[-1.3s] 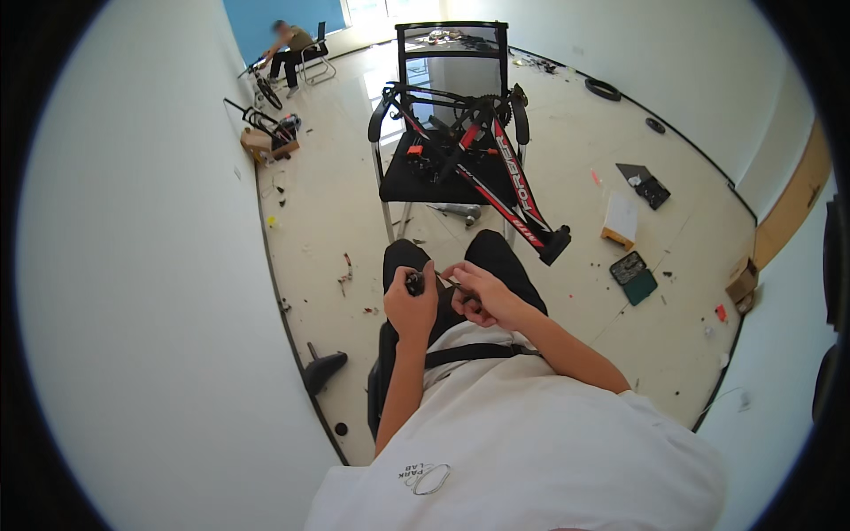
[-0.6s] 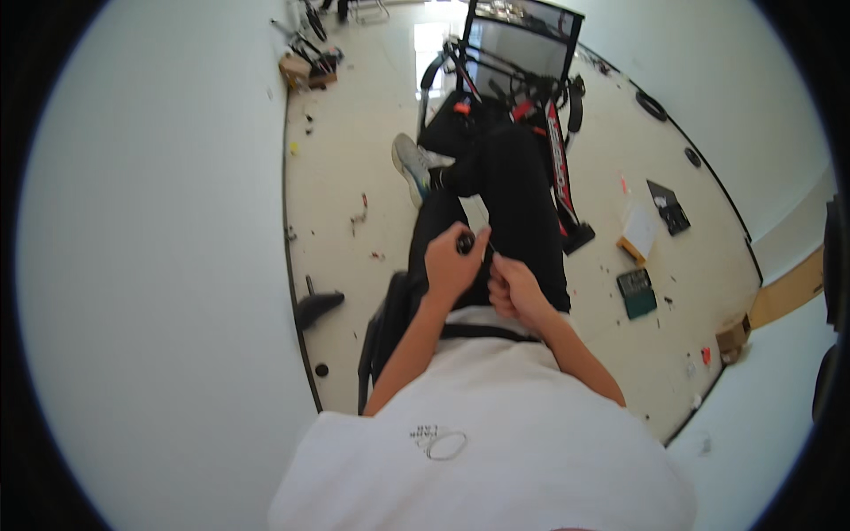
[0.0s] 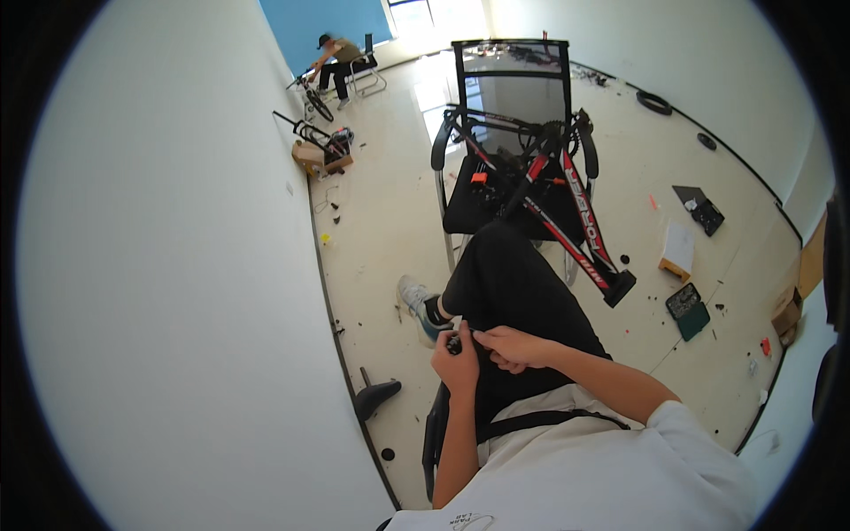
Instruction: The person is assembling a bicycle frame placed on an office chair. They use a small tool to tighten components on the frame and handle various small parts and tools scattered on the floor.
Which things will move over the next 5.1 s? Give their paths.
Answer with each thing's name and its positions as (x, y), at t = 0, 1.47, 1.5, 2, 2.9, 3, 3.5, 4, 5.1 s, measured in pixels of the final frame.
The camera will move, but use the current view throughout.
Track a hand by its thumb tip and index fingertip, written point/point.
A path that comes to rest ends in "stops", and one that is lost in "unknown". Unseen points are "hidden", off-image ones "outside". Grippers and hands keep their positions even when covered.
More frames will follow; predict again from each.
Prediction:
black bicycle stem: (454, 345) (556, 225) (559, 224) (529, 220) (537, 239) (540, 232) (546, 240) (514, 235) (509, 236)
L-shaped hex key: (477, 335) hidden hidden (544, 228) (550, 230) (562, 252) (572, 227) (531, 252) (529, 253)
left hand: (462, 323)/(459, 336) (563, 218)/(552, 220) (567, 218)/(556, 219) (538, 206)/(534, 222) (551, 233)/(546, 242) (551, 224)/(546, 237) (560, 236)/(551, 250) (525, 226)/(521, 239) (518, 225)/(518, 240)
right hand: (476, 338)/(489, 354) (567, 212)/(568, 233) (570, 213)/(570, 233) (548, 220)/(540, 239) (548, 233)/(547, 217) (547, 257)/(549, 231) (565, 214)/(558, 220) (531, 268)/(524, 268) (533, 262)/(525, 278)

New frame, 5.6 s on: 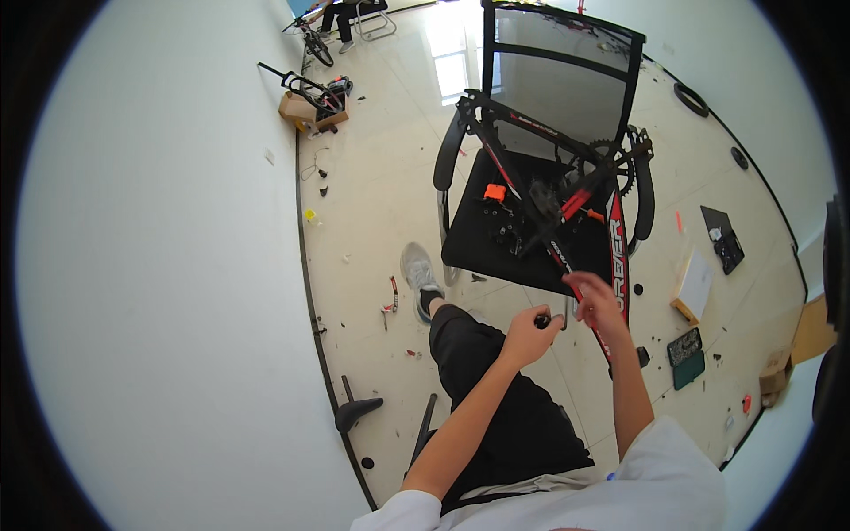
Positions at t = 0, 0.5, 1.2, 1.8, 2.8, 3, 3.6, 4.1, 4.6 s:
black bicycle stem: (542, 321) (535, 314) (530, 305) (531, 315) (541, 317) (534, 315) (541, 315) (559, 324) (563, 324)
L-shaped hex key: (566, 312) (550, 307) (556, 328) hidden (566, 323) (566, 318) (574, 334) stops
left hand: (561, 316)/(547, 329) (553, 308)/(543, 324) (547, 295)/(538, 319) (547, 309)/(534, 323) (550, 315)/(533, 324) (544, 311)/(528, 321) (557, 308)/(541, 321) (569, 322)/(553, 326) (572, 322)/(561, 320)
right hand: (585, 286)/(574, 277) (571, 332)/(577, 304) (541, 362)/(526, 362) (549, 321)/(553, 329) (589, 288)/(564, 323) (571, 285)/(556, 314) (581, 320)/(565, 328) (578, 328)/(573, 345) (574, 323)/(571, 335)

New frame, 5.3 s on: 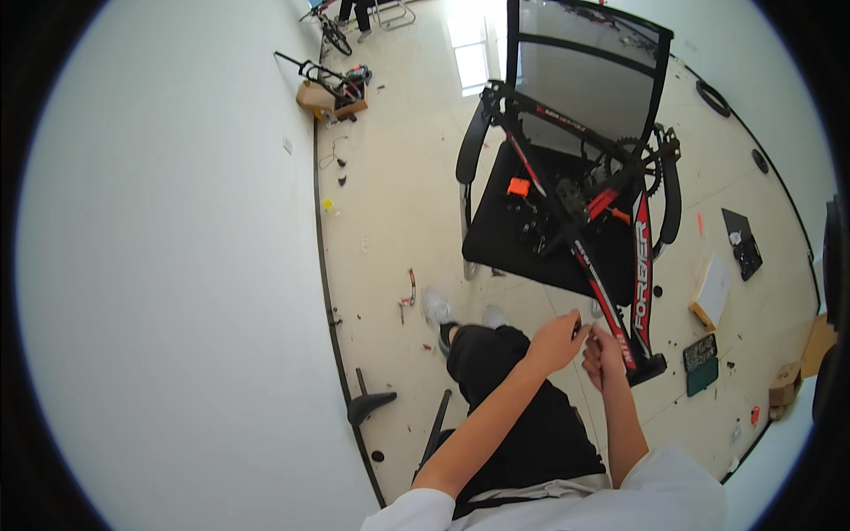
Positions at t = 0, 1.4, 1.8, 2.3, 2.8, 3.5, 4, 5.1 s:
black bicycle stem: (576, 331) (603, 326) (592, 334) (578, 345) (593, 338) (602, 326) (595, 311) (549, 292)
L-shaped hex key: (594, 339) (613, 355) (602, 362) (589, 369) (597, 370) (612, 368) (606, 338) (565, 314)
left hand: (585, 325)/(573, 327) (599, 324)/(597, 314) (595, 344)/(600, 329) (574, 347)/(582, 322) (591, 341)/(600, 312) (612, 332)/(600, 321) (607, 313)/(589, 308) (567, 279)/(560, 298)
right hand: (595, 326)/(593, 339) (617, 298)/(597, 329) (611, 320)/(596, 341) (593, 315)/(568, 330) (604, 317)/(587, 332) (616, 312)/(607, 331) (616, 304)/(601, 317) (572, 299)/(561, 314)

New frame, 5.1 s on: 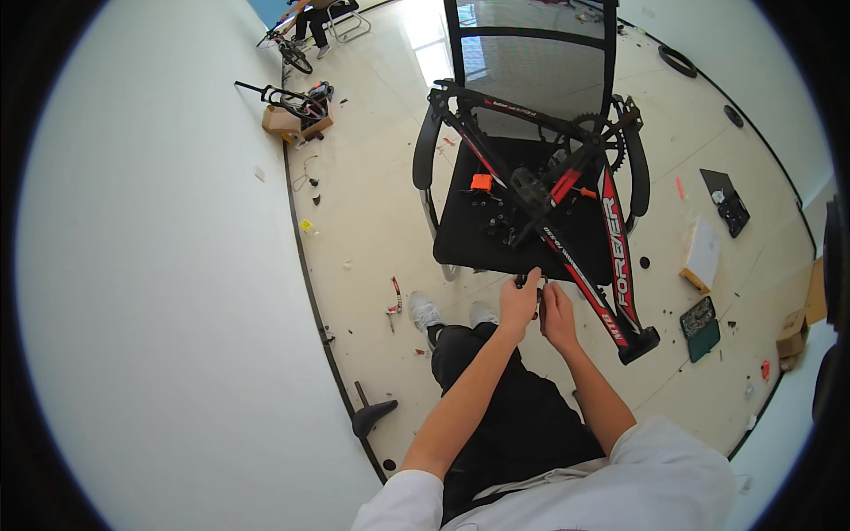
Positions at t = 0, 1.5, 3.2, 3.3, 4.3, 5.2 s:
black bicycle stem: (522, 283) (532, 280) hidden hidden (552, 304) (541, 302)
L-shaped hex key: (542, 303) (552, 303) (558, 313) (560, 315) (567, 327) (603, 299)
left hand: (538, 267)/(534, 288) (549, 268)/(542, 290) (545, 307)/(533, 313) (546, 315)/(533, 319) (561, 306)/(550, 298) (550, 307)/(542, 302)
right hand: (547, 287)/(538, 303) (538, 325)/(538, 342) (568, 275)/(553, 299) (571, 274)/(552, 302) (568, 322)/(565, 337) (604, 298)/(600, 310)

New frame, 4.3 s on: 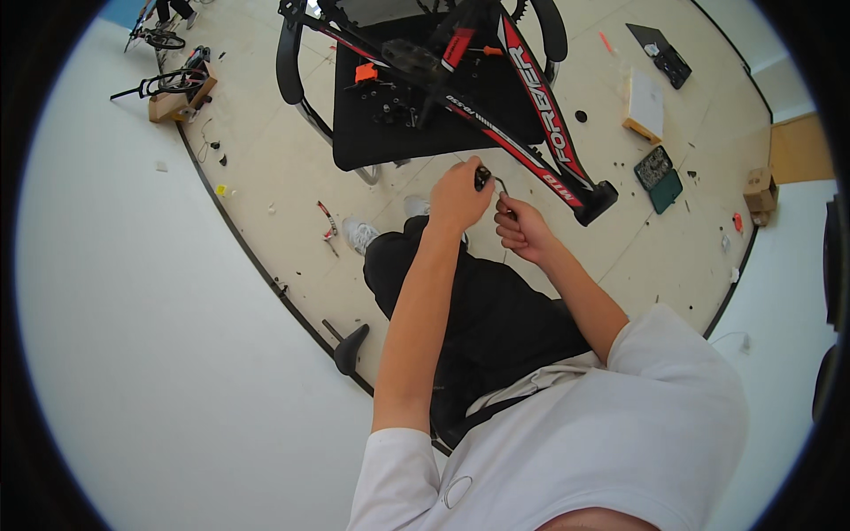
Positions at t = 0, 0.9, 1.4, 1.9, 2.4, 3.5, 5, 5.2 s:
black bicycle stem: (481, 178) (467, 178) (469, 181) (468, 181) (471, 182) hidden (470, 164) (453, 153)
L-shaped hex key: (506, 199) (542, 161) (532, 156) (530, 159) (531, 156) (525, 173) (465, 157) (480, 168)
left hand: (491, 177)/(477, 172) (479, 181)/(469, 178) (481, 182)/(468, 180) (482, 184)/(468, 181) (484, 186)/(470, 183) (491, 187)/(476, 180) (462, 145)/(466, 153) (461, 140)/(463, 149)
right hand: (506, 194)/(507, 210) (542, 159)/(541, 174) (526, 151)/(522, 162) (523, 159)/(519, 175) (529, 150)/(528, 164) (518, 176)/(511, 183) (489, 177)/(486, 197) (500, 177)/(500, 201)

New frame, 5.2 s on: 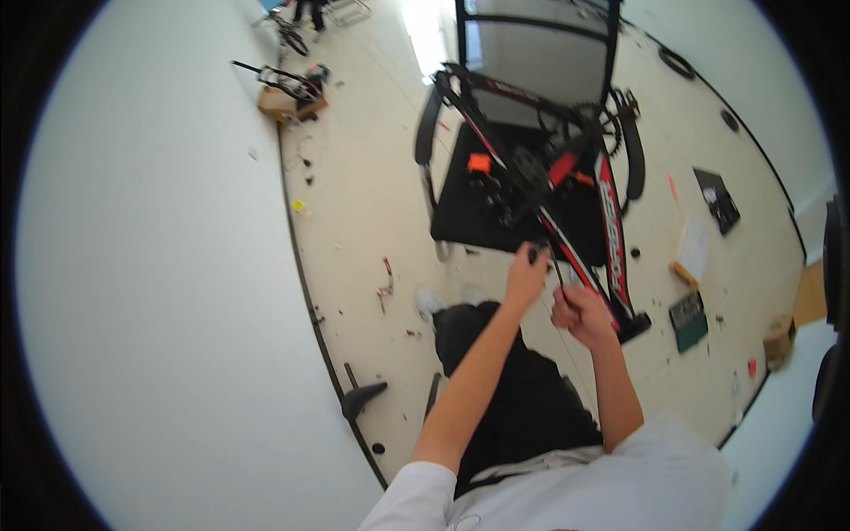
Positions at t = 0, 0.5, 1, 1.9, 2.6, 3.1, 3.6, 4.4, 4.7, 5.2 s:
black bicycle stem: (535, 256) (522, 271) (522, 268) (522, 277) (532, 266) (511, 261) (528, 282) (533, 281) (534, 245) (532, 209)
L-shaped hex key: (558, 273) (553, 269) (555, 272) (545, 280) (555, 280) (535, 269) (545, 274) (544, 266) (546, 234) (536, 164)
left hand: (546, 247)/(544, 255) (518, 244)/(532, 255) (522, 239)/(532, 252) (527, 246)/(530, 260) (545, 250)/(540, 271) (520, 242)/(518, 262) (534, 249)/(531, 269) (532, 242)/(534, 259) (518, 210)/(530, 228) (506, 171)/(523, 190)
right hand: (571, 285)/(565, 304) (567, 286)/(562, 305) (566, 287)/(560, 308) (550, 299)/(544, 316) (556, 287)/(548, 308) (539, 273)/(540, 299) (546, 282)/(543, 301) (548, 269)/(538, 272) (549, 242)/(542, 248) (536, 121)/(538, 154)

